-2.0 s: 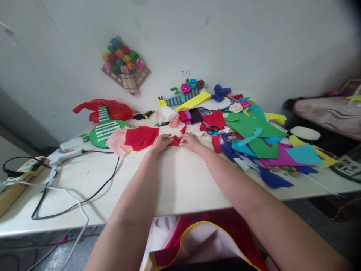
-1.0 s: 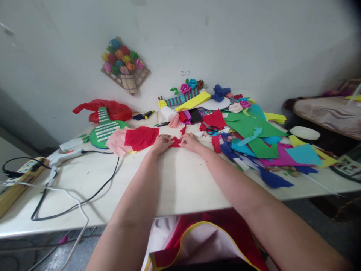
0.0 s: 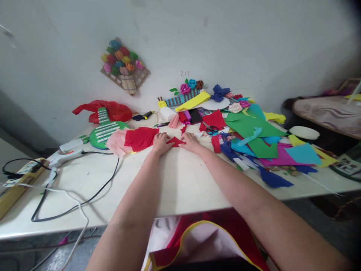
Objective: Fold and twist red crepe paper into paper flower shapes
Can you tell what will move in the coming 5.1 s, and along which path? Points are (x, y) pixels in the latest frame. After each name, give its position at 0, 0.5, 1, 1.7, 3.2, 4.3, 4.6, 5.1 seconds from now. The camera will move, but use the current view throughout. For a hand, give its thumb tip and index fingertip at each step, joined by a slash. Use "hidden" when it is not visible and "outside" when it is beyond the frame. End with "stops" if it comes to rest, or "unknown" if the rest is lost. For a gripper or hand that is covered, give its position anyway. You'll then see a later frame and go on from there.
small red crepe paper piece: (175, 142) (176, 141) (177, 138) (179, 135) (180, 140) (179, 140) (179, 140) (180, 146)
left hand: (174, 143)/(170, 140) (174, 143)/(170, 139) (176, 139)/(171, 129) (176, 138)/(176, 136) (179, 138)/(175, 139) (180, 136)/(174, 141) (180, 136)/(176, 139) (181, 140)/(179, 141)
right hand: (179, 145)/(181, 140) (178, 145)/(179, 136) (181, 135)/(181, 131) (179, 139)/(179, 131) (181, 136)/(182, 138) (179, 138)/(180, 140) (179, 138)/(181, 139) (181, 138)/(185, 140)

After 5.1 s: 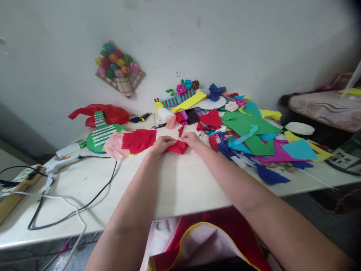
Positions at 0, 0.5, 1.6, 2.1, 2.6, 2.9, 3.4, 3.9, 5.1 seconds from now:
left hand: (178, 141)/(177, 142) (175, 142)/(173, 140) (171, 144)/(172, 142) (169, 146)/(172, 145) unknown
right hand: (178, 138)/(182, 141) (182, 135)/(182, 135) (177, 146)/(174, 145) (178, 149)/(177, 148) (178, 147)/(176, 148) (177, 150)/(175, 149) (178, 146)/(175, 146) (178, 147)/(177, 145) (176, 144)/(179, 147)

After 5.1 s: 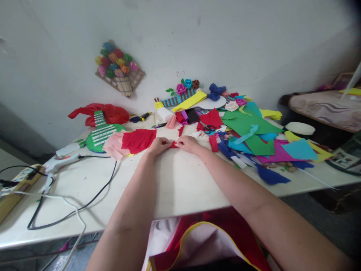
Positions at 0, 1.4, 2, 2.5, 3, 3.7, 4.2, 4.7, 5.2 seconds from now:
small red crepe paper piece: (174, 145) (174, 145) (175, 141) (173, 139) (174, 139) (172, 137) stops
left hand: (173, 144)/(170, 146) (173, 145)/(171, 143) (172, 135)/(170, 132) (176, 139)/(175, 139) (170, 133)/(173, 139) (171, 135)/(171, 136) (170, 135)/(170, 137) (170, 135)/(169, 137) (166, 134)/(166, 136)
right hand: (176, 144)/(179, 147) (176, 144)/(176, 142) (176, 142)/(176, 141) (176, 141)/(177, 140) (174, 140)/(177, 141) (173, 139)/(175, 143) (173, 141)/(175, 144) (173, 144)/(175, 146) (175, 136)/(174, 145)

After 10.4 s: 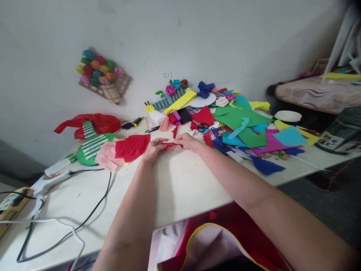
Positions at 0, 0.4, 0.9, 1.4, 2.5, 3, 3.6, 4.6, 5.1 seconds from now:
small red crepe paper piece: (172, 145) (171, 146) (170, 146) (169, 142) (165, 139) stops
left hand: (168, 145)/(168, 140) (171, 143)/(169, 146) (172, 142)/(169, 147) (164, 137)/(160, 144) (167, 136)/(167, 138) (167, 136)/(166, 140) (169, 137)/(167, 141) (155, 132)/(160, 137) (170, 137)/(167, 142)

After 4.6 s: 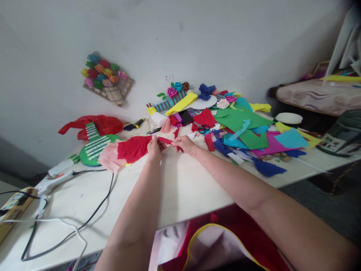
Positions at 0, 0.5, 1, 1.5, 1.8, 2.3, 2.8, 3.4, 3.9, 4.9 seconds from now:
small red crepe paper piece: (166, 141) (168, 139) (168, 140) (166, 142) (167, 142) (167, 139) (167, 140) (174, 133) (184, 134) (183, 137)
left hand: (157, 133)/(162, 138) (171, 138)/(169, 143) (172, 138)/(170, 142) (168, 137)/(168, 140) (166, 136)/(167, 140) (169, 137)/(167, 142) (165, 136)/(162, 142) (162, 134)/(163, 139) (162, 142)/(162, 143) (155, 144)/(157, 142)
right hand: (172, 143)/(175, 146) (172, 141)/(173, 145) (171, 144)/(172, 147) (172, 145)/(171, 147) (172, 146)/(171, 148) (172, 143)/(174, 146) (172, 145)/(171, 140) (180, 137)/(179, 136) (188, 137)/(187, 135) (167, 162)/(163, 157)

